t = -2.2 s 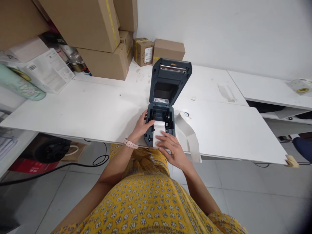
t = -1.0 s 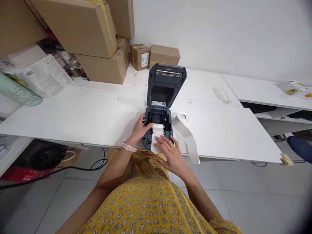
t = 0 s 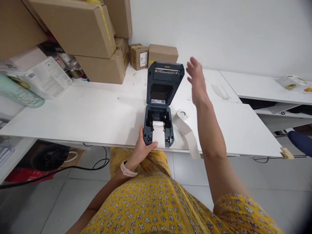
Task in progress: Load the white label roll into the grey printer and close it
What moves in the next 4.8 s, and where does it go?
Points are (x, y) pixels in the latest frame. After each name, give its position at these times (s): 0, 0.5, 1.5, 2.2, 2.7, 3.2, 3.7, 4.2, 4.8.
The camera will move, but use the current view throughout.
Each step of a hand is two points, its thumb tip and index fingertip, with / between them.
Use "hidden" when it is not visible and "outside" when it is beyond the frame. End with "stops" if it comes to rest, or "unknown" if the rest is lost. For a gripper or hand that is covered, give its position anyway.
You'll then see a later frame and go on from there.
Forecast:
grey label printer with hinged lid: (159, 109) (158, 123) (160, 124) (160, 125) (160, 125) (160, 114) (161, 109) stops
small white paper roll: (158, 125) (158, 125) (158, 125) (158, 125) (158, 125) (158, 125) (158, 124) (160, 122) (208, 126)
left hand: (157, 142)/(141, 124) (157, 147)/(141, 127) (148, 141)/(144, 135) (162, 151)/(163, 157) (139, 130)/(140, 122) (153, 123)/(147, 114) (152, 122)/(147, 112) (147, 122)/(143, 108) (149, 122)/(143, 108)
right hand: (199, 64)/(187, 60) (170, 125)/(169, 115) (167, 135)/(163, 128) (169, 135)/(162, 129) (172, 138)/(169, 126) (183, 84)/(184, 67) (161, 116)/(156, 118) (161, 126)/(152, 121) (209, 129)/(206, 124)

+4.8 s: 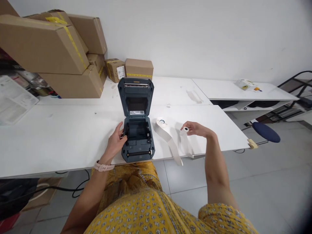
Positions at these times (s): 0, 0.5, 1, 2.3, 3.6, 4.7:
grey label printer with hinged lid: (137, 121) (137, 120) (139, 121) (138, 121) (135, 127) (138, 135)
small white paper roll: (185, 131) (177, 131) stops
large white label roll: (161, 124) (161, 124) (153, 118) (136, 130) stops
left hand: (128, 136)/(122, 122) (129, 135)/(122, 123) (128, 136)/(122, 123) (127, 135)/(124, 127) (133, 158)/(123, 141) (131, 148)/(125, 136)
right hand: (186, 134)/(183, 130) (171, 128)/(163, 118) (152, 130)/(147, 118) (131, 163)/(129, 149) (151, 93)/(143, 95) (146, 149)/(154, 134)

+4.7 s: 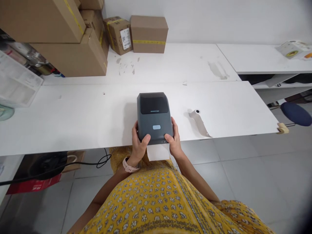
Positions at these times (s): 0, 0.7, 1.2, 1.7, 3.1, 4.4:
grey label printer with hinged lid: (154, 118) (155, 121) (154, 121) (154, 120) (152, 104) (152, 103)
large white label roll: (153, 114) (153, 114) (153, 114) (153, 114) (153, 114) (185, 115)
left hand: (149, 133)/(140, 120) (161, 153)/(160, 153) (137, 142)/(139, 146) (139, 136)/(135, 122) (141, 120)/(139, 113) (140, 118)/(138, 112)
right hand: (165, 134)/(172, 117) (166, 135)/(173, 119) (153, 139)/(153, 129) (173, 138)/(171, 121) (163, 51)/(162, 33) (187, 123)/(179, 108)

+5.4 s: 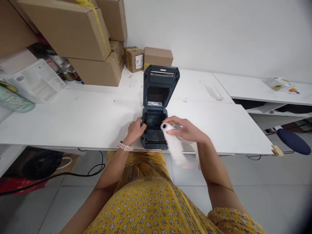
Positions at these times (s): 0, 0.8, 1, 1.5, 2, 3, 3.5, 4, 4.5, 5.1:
grey label printer with hinged lid: (156, 111) (156, 112) (156, 111) (156, 111) (156, 110) (156, 110) (156, 110) (158, 115) (156, 126) (157, 126)
small white paper roll: (166, 127) (154, 128) (153, 128) (154, 129) (155, 130) stops
left hand: (143, 125)/(143, 119) (145, 124)/(144, 119) (145, 124)/(144, 119) (147, 124)/(145, 118) (154, 133)/(158, 129) (156, 138)/(160, 131) (157, 139)/(160, 131) (147, 154)/(152, 149) (151, 133)/(143, 122) (147, 150)/(148, 155)
right hand: (170, 132)/(165, 123) (153, 129)/(151, 129) (151, 133)/(150, 131) (152, 138)/(150, 132) (152, 137)/(147, 122) (160, 122)/(157, 115) (160, 121)/(159, 114) (187, 74)/(173, 77) (165, 137)/(174, 125) (174, 139)/(175, 127)

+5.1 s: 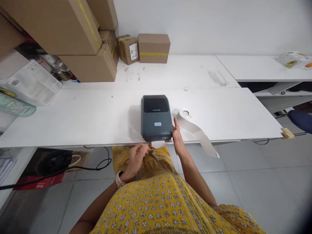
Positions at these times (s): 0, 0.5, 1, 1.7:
grey label printer with hinged lid: (156, 118) (157, 119) (155, 118) (156, 107)
left hand: (148, 143)/(150, 147) (165, 145)/(167, 148) (132, 129)/(135, 127) (148, 116)/(142, 107)
right hand: (174, 130)/(175, 118) (168, 132)/(171, 119) (160, 133)/(159, 124) (171, 69)/(178, 48)

